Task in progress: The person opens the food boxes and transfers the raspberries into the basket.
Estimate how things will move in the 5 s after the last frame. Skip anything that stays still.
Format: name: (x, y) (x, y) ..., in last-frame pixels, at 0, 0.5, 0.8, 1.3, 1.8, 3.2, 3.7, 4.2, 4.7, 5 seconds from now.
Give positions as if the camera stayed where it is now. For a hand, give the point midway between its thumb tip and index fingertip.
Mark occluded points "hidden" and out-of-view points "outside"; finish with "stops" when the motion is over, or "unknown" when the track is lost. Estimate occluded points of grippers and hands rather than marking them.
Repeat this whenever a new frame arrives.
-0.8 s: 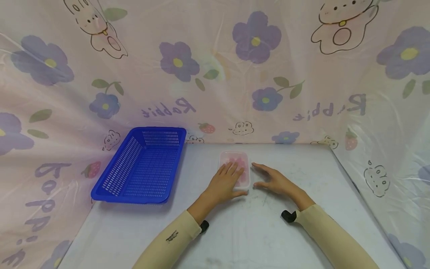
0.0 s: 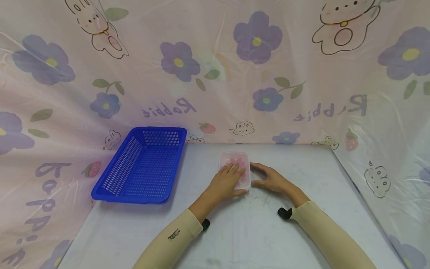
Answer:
left hand: (248, 181) (248, 181) (248, 181) (249, 180) (249, 179) (248, 173) stops

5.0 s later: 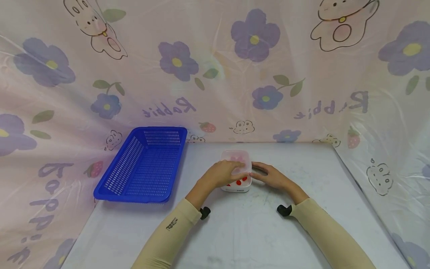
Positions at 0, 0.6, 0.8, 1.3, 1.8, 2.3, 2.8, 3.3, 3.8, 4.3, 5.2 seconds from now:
translucent plastic lid: (236, 163) (236, 160) (236, 159) (235, 158) (235, 157) (232, 155) (225, 155) (221, 155) (218, 158) (215, 161) (210, 167)
left hand: (249, 170) (248, 166) (249, 166) (251, 167) (250, 160) (244, 153) (235, 145) (228, 146) (223, 152) (217, 158) (208, 168)

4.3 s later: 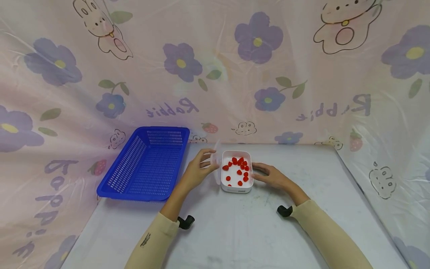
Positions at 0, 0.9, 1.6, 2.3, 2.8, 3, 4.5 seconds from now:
translucent plastic lid: (217, 161) (212, 167) (208, 170) stops
left hand: (219, 159) (210, 168) (205, 172) (199, 174) (197, 178) (198, 180) (225, 174)

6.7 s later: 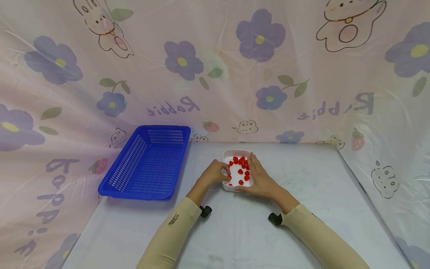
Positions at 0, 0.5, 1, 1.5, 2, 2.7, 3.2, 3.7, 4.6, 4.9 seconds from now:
red raspberry: (229, 178) (229, 177) (230, 173) (227, 167) (216, 162) (195, 158) (176, 157) (162, 159) hidden hidden
left hand: (232, 179) (232, 178) (232, 174) (227, 167) (217, 162) (195, 158) (176, 157) (162, 159) (177, 153) (189, 153)

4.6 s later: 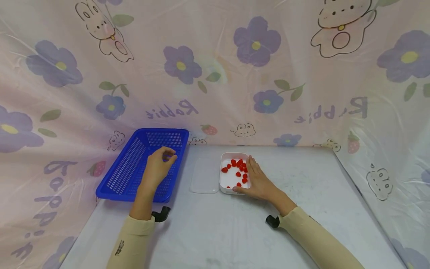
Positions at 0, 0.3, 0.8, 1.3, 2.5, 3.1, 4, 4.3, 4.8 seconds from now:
left hand: (175, 155) (187, 155) (205, 160) (218, 165) (228, 169) (229, 170) (228, 170) (229, 170) (228, 166)

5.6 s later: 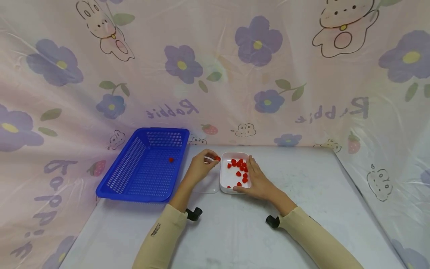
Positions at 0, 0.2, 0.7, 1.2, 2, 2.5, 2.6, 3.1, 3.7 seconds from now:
red raspberry: (218, 158) (214, 157) (198, 153) (181, 151) (170, 154) (167, 162) (166, 163) (163, 172) (163, 172)
left hand: (219, 160) (216, 158) (200, 153) (181, 151) (169, 154) (180, 153) (184, 154) (207, 162) (224, 177)

